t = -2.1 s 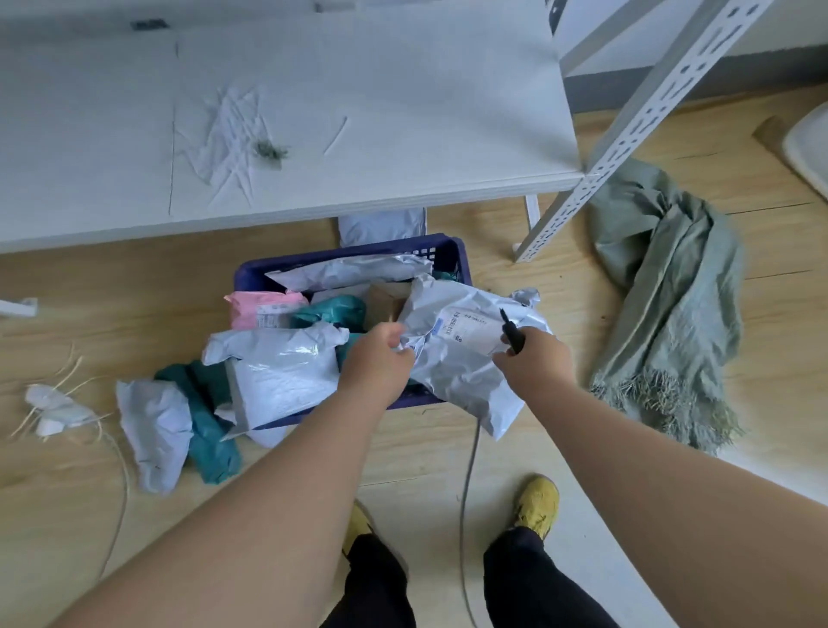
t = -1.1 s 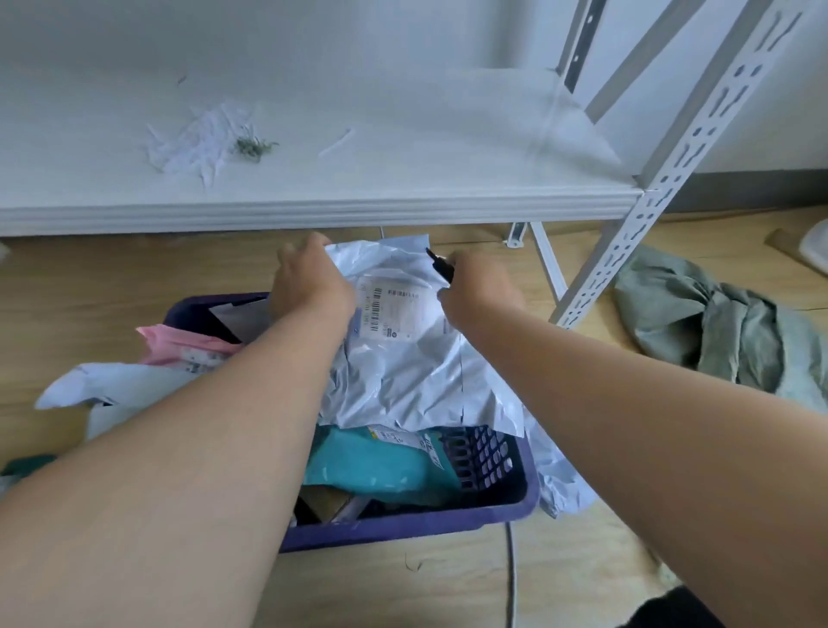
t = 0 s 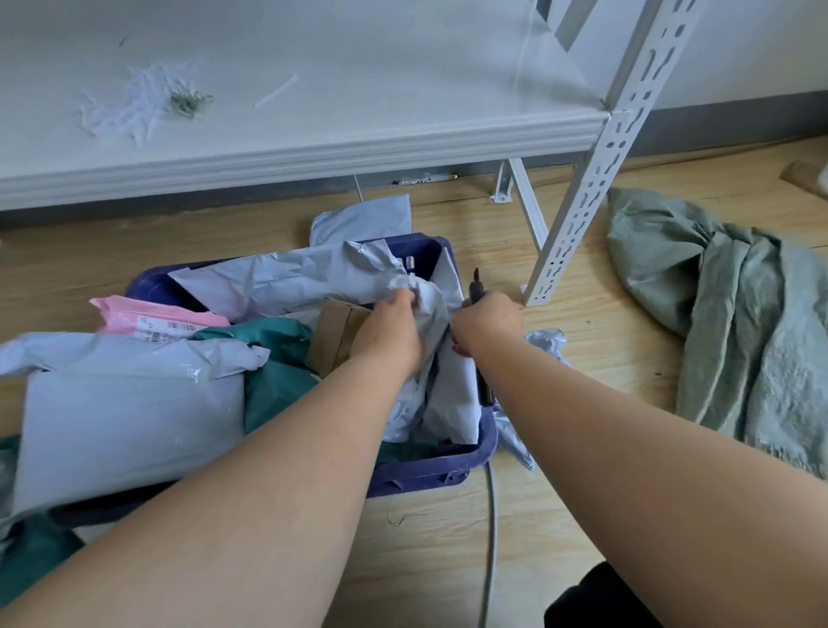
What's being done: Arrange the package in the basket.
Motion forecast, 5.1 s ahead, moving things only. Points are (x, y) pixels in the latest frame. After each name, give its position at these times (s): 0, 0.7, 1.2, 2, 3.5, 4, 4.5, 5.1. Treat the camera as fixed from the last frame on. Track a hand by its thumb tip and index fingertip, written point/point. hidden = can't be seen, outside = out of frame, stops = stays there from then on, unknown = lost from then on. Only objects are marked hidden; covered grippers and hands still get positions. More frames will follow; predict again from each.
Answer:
black utility knife: (479, 311) (514, 384) (516, 396) (542, 343) (396, 226) (411, 278) (291, 243) outside
grey package with shipping label: (424, 363) (424, 362) (413, 366) (411, 366) (397, 395) stops
crumpled silver-grey package: (530, 395) (530, 395) (545, 391) (561, 359) (367, 265) (385, 263) (421, 247) (432, 250)
left hand: (409, 329)/(410, 295) (464, 343)/(436, 334) (452, 337)/(425, 335) (436, 330)/(431, 323) (387, 292)/(376, 260) (366, 308)/(397, 276) (276, 276)/(286, 252) outside
right hand: (465, 316)/(463, 320) (510, 405)/(510, 402) (526, 421)/(529, 430) (540, 351)/(542, 355) (389, 242)/(380, 220) (408, 291)/(404, 288) (299, 259)/(291, 243) outside

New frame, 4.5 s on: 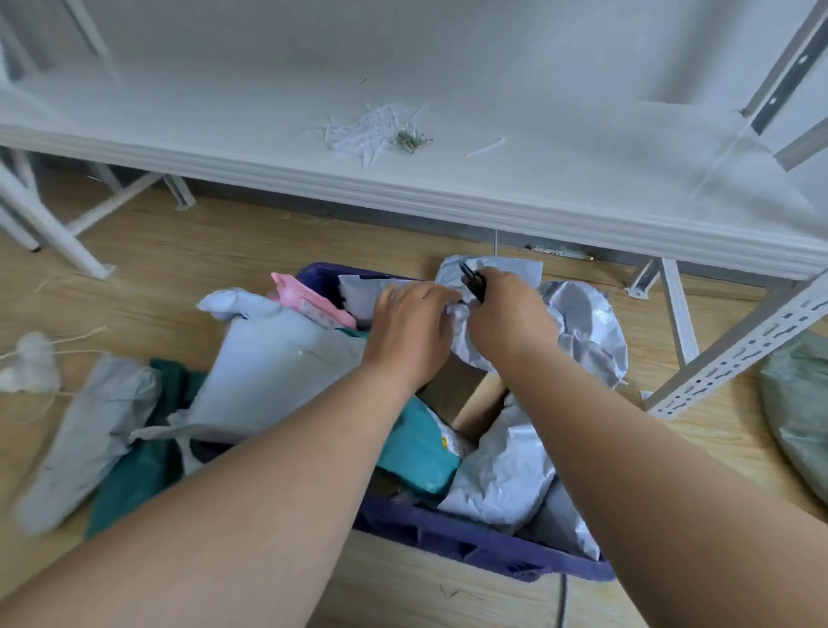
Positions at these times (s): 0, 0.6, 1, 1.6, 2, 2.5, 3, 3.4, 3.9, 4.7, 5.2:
black utility knife: (475, 284) (169, 327) (157, 360) (281, 275) (482, 268) (469, 317) (250, 306) (164, 355) (196, 317) (445, 292) (397, 328)
crumpled silver-grey package: (550, 317) (567, 323) stops
long grey package: (88, 438) (88, 438) (93, 437) (195, 194) (320, 288) (347, 309) (269, 271) stops
large flat white package: (208, 481) (208, 481) (208, 481) (208, 481) (208, 481) (208, 481) (208, 481) (208, 481) (142, 355) (379, 357) (361, 368)
left hand: (447, 308)/(459, 289) (114, 360)/(125, 349) (128, 424)/(127, 410) (131, 263)/(177, 223) (355, 323)/(367, 318) (371, 352)/(429, 364) (119, 290)/(143, 280) (181, 396)/(192, 395) (68, 269)/(93, 268) (372, 358)/(373, 271) (361, 394)/(358, 317)
right hand: (479, 301)/(472, 283) (165, 339)/(162, 333) (159, 362)/(161, 361) (270, 273)/(256, 260) (471, 279)/(462, 254) (472, 335)/(465, 322) (243, 310)/(236, 302) (175, 354)/(167, 363) (172, 316)/(175, 316) (421, 316)/(432, 278) (385, 362)/(400, 319)

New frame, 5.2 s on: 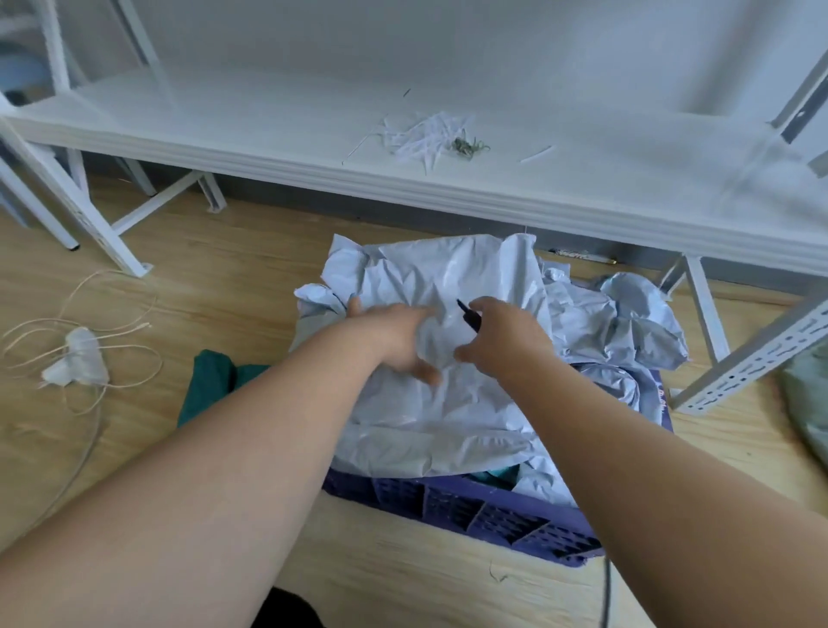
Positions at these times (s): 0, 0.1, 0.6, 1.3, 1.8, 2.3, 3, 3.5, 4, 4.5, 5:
black utility knife: (472, 319) (445, 296) (252, 338) (262, 348) (261, 349) (258, 344) (589, 354) (694, 339) (593, 340) (321, 283) (174, 378)
large flat white package: (437, 356) (440, 327) stops
small teal package: (255, 386) (255, 386) (255, 386) (262, 397) (261, 400) (269, 374) (554, 292) (614, 432) (600, 438) stops
long teal package: (207, 386) (207, 386) (207, 386) (207, 386) (207, 386) (207, 386) (207, 386) (207, 386) (207, 386) (207, 386) (189, 429)
left hand: (445, 378)/(432, 308) (416, 308)/(403, 268) (256, 423)/(254, 399) (289, 422)/(292, 402) (279, 424)/(293, 404) (272, 379)/(256, 356) (555, 282)/(577, 250) (578, 420)/(606, 354) (541, 372)/(521, 313) (256, 283)/(255, 270) (215, 480)/(162, 442)
right hand: (464, 349)/(473, 311) (439, 320)/(445, 288) (263, 350)/(255, 342) (247, 348)/(263, 347) (249, 350)/(262, 348) (251, 345)/(261, 348) (562, 266)/(563, 282) (689, 359)/(696, 354) (600, 370)/(608, 345) (324, 301)/(309, 265) (186, 378)/(179, 367)

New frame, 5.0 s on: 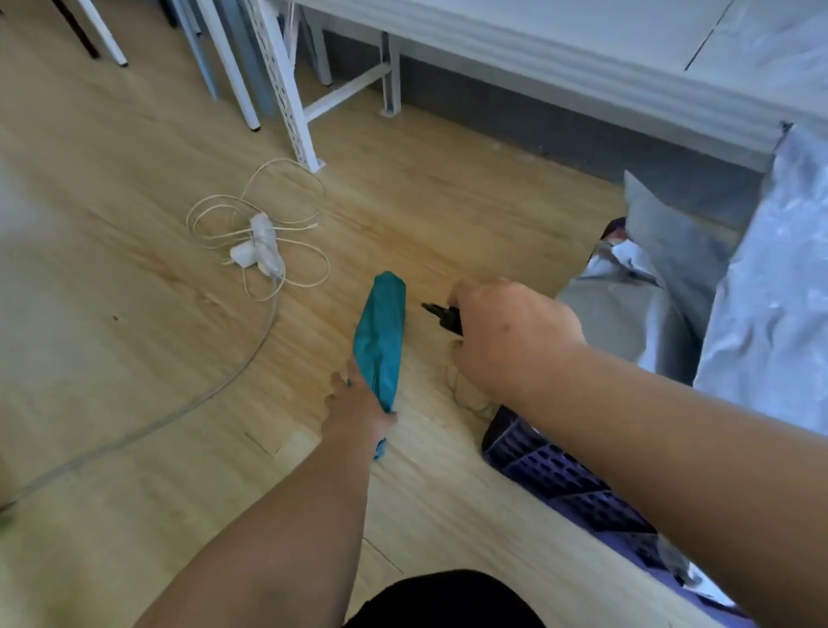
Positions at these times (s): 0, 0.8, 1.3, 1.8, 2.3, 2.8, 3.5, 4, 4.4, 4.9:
black utility knife: (449, 319) (734, 170) outside outside outside (822, 493) outside (723, 407) (708, 395) outside
long teal package: (380, 356) (550, 56) outside (806, 392) (603, 233) stops
flat grey package with label: hidden hidden hidden (794, 297) (794, 297) (794, 297) (794, 297) (794, 297) (783, 291) outside
purple plastic basket: (634, 460) (634, 460) (634, 460) (634, 460) (641, 433) (496, 336) (535, 376) stops
left hand: (397, 417)/(350, 359) (590, 202)/(529, 94) outside outside outside (740, 359)/(763, 289) (781, 405)/(804, 311) (722, 381)/(789, 305) (720, 375)/(785, 307) (756, 399)/(788, 308)
right hand: (469, 325)/(452, 305) (704, 159)/(713, 109) outside outside outside (780, 442)/(776, 441) (805, 410)/(794, 398) (715, 378)/(707, 356) (703, 367)/(708, 358) outside

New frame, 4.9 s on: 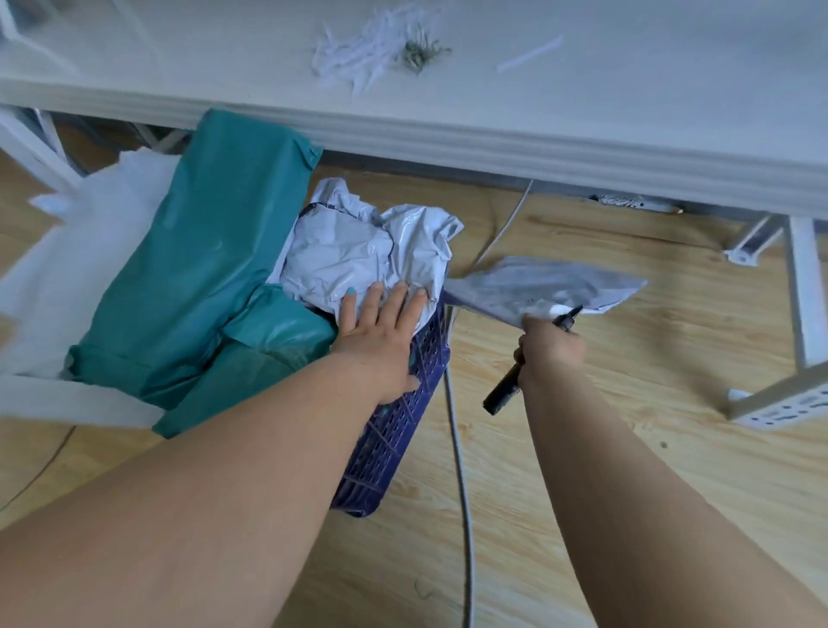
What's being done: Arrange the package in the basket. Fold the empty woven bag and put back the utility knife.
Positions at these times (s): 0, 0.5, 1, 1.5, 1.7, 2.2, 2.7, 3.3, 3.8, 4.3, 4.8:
black utility knife: (520, 372) (593, 267) (281, 258) (344, 319) (540, 330) outside outside outside hidden hidden hidden
flat grey package with label: (543, 287) (673, 210) (206, 265) (212, 295) (307, 234) stops
left hand: (416, 370)/(415, 280) (427, 191)/(411, 214) (22, 132)/outside (257, 288)/(225, 178) (485, 294)/(488, 220) outside outside (754, 568)/(741, 538) unknown
right hand: (523, 320)/(535, 331) (510, 161)/(502, 170) (243, 296)/(263, 250) (298, 348)/(329, 297) (486, 339)/(508, 329) outside outside outside unknown

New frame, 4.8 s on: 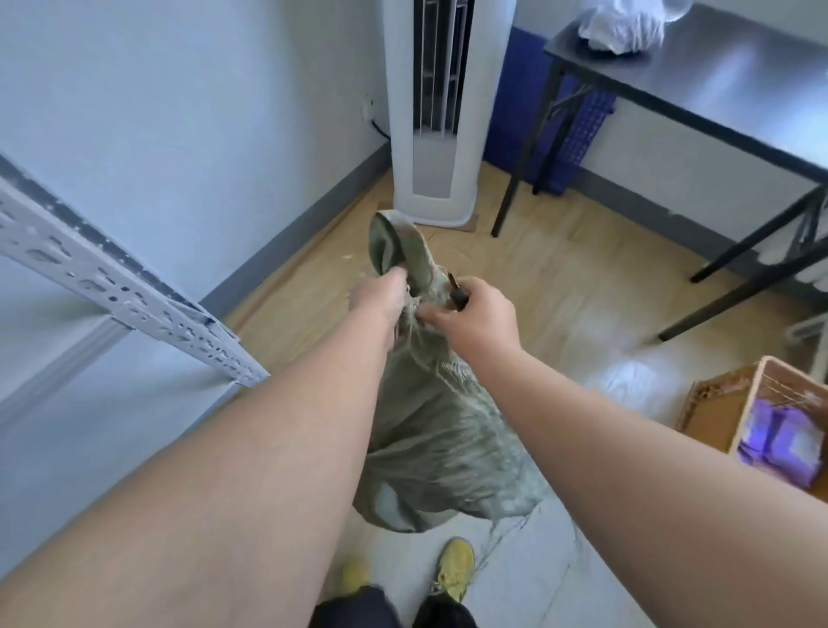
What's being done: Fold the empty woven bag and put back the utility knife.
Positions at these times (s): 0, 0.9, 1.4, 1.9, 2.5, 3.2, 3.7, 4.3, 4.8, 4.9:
black utility knife: (459, 295) (449, 72) (498, 228) (485, 175) (438, 174) (393, 148) (389, 166) (398, 201) (388, 230) (390, 221)
green woven bag: (433, 401) (413, 95) (419, 115) (381, 142) (410, 164) (402, 171) (385, 200) (372, 226) (370, 206) (368, 195)
left hand: (418, 264)/(405, 285) (370, 145)/(371, 149) (351, 122)/(368, 114) (260, 125)/(267, 138) (375, 178)/(312, 198) (349, 198)/(338, 206) (332, 220)/(325, 234) (290, 222)/(281, 244) (317, 182)/(317, 207) (328, 177)/(327, 198)
right hand: (417, 305)/(442, 293) (424, 94)/(447, 57) (464, 190)/(481, 210) (460, 132)/(466, 148) (395, 155)/(401, 159) (400, 156)/(382, 148) (381, 185)/(381, 179) (344, 177)/(364, 188) (334, 200)/(356, 208) (363, 208)/(365, 203)

